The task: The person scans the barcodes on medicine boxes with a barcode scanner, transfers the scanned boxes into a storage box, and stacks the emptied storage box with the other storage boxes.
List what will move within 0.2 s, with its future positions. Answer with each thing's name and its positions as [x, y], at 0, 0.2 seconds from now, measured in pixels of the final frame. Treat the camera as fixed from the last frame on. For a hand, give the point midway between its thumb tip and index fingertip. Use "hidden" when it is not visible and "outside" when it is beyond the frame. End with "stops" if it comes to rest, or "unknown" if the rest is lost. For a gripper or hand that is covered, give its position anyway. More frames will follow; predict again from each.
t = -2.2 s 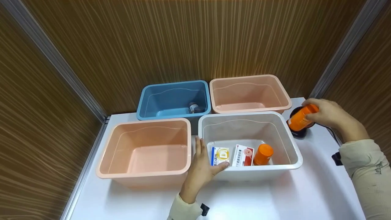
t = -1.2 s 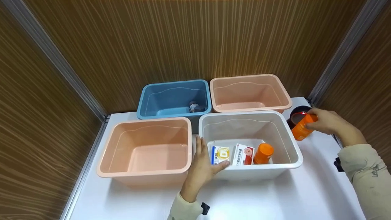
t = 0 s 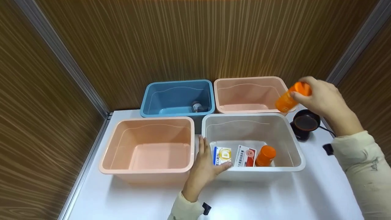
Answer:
orange medicine bottle: [291, 98] [275, 89]
right hand: [297, 86] [282, 78]

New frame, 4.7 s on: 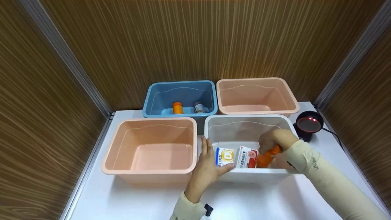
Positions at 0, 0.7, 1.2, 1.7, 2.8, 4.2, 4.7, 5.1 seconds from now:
orange medicine bottle: [267, 157] [260, 110] [272, 108] [285, 108] [311, 126] [310, 133] [305, 113] [263, 93]
right hand: [268, 151] [267, 105] [279, 100] [295, 97] [314, 120] [313, 124] [308, 102] [268, 84]

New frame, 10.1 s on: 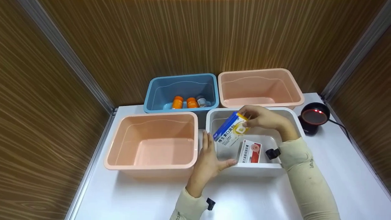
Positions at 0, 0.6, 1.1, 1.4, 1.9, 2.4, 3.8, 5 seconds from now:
blue, white and yellow medicine box: [232, 129] [262, 112] [308, 109] [321, 115] [335, 129] [326, 146] [287, 78] [274, 93]
right hand: [243, 120] [280, 108] [326, 111] [339, 114] [353, 127] [339, 140] [298, 81] [289, 84]

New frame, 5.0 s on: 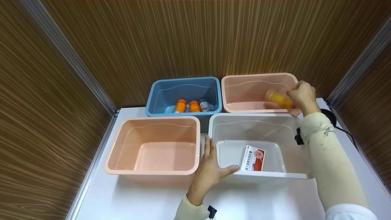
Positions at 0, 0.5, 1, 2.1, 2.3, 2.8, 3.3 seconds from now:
blue, white and yellow medicine box: [279, 99] [265, 108] [265, 108] [265, 108] [265, 108] [265, 108] hidden
red and white medicine box: [254, 159] [254, 159] [254, 159] [248, 153] [247, 151] [244, 129] [271, 107]
right hand: [295, 90] [286, 92] [256, 133] [254, 143] [254, 140] [259, 118] [290, 105]

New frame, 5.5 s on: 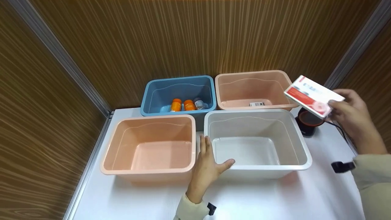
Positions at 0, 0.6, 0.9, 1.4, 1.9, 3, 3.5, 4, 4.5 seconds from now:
red and white medicine box: [314, 97] [282, 79] [274, 78] [270, 83] [264, 95] [265, 98] stops
right hand: [332, 97] [293, 78] [282, 76] [277, 81] [276, 84] [293, 82] [304, 106] [292, 133] [298, 133]

